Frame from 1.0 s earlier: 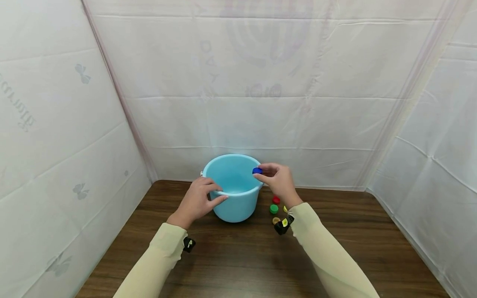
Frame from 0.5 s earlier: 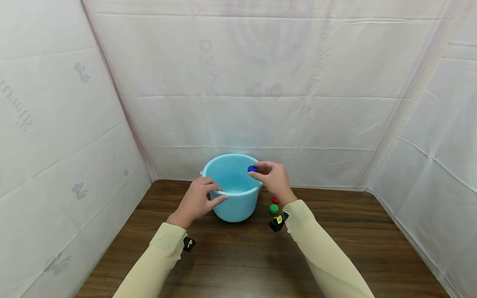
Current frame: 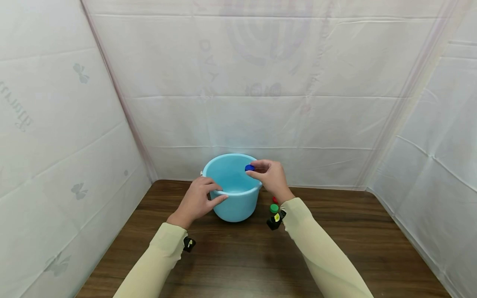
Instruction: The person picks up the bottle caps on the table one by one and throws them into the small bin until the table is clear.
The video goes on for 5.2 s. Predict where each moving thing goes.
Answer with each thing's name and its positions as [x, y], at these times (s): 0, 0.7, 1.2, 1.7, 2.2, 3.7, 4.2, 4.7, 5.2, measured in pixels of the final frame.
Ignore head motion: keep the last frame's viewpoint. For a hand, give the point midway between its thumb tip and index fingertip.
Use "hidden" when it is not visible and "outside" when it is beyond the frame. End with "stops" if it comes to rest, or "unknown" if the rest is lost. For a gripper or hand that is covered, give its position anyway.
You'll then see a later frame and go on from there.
right hand: [242, 169] [243, 169] [250, 169] [261, 174] [265, 180] [269, 207] [269, 216] [269, 219] [270, 221]

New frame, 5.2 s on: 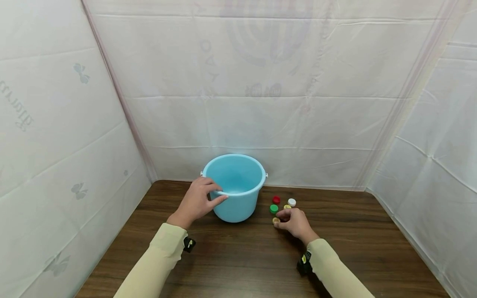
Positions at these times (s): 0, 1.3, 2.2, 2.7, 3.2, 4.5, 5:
gold bottle cap: [276, 221] [276, 221] [276, 216] [277, 212] [277, 204] [272, 186] [268, 179]
right hand: [270, 221] [269, 222] [270, 218] [270, 213] [270, 206] [265, 187] [260, 181]

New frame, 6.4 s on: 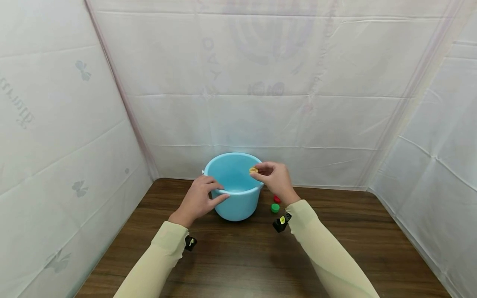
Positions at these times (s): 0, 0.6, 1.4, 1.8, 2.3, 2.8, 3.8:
right hand: [246, 172] [244, 172] [252, 170] [260, 172] [267, 179] [270, 188] [269, 202]

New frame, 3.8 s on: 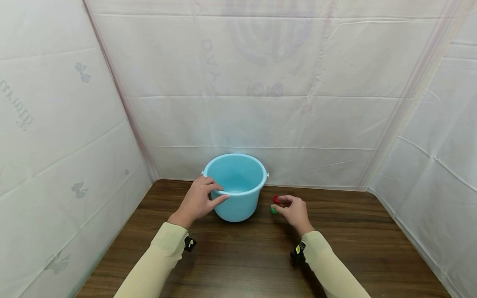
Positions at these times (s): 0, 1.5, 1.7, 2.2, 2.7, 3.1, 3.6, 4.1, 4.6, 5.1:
green bottle cap: [274, 209] [275, 207] [275, 207] [275, 207] [274, 207] [274, 208] [274, 207] [276, 205] [277, 203] [277, 199]

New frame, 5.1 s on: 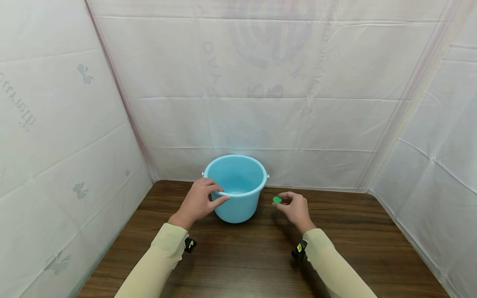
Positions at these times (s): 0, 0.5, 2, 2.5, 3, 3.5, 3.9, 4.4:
green bottle cap: [277, 199] [278, 195] [266, 174] [259, 170] hidden hidden hidden hidden
right hand: [270, 201] [270, 197] [258, 175] [251, 171] [259, 168] [273, 178] [278, 188] [280, 196]

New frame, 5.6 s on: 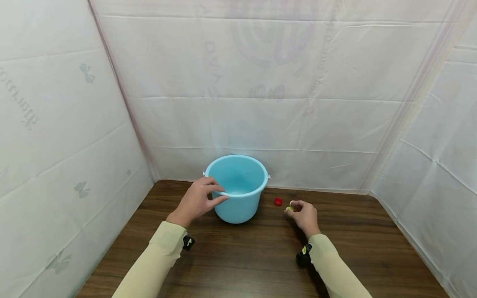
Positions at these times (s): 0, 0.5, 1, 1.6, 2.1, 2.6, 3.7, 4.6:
yellow bottle cap: [288, 209] [288, 209] [289, 210] [288, 210] [289, 210] [289, 211] [284, 204] [282, 198]
right hand: [283, 208] [283, 210] [283, 212] [283, 212] [283, 212] [283, 212] [278, 206] [275, 199]

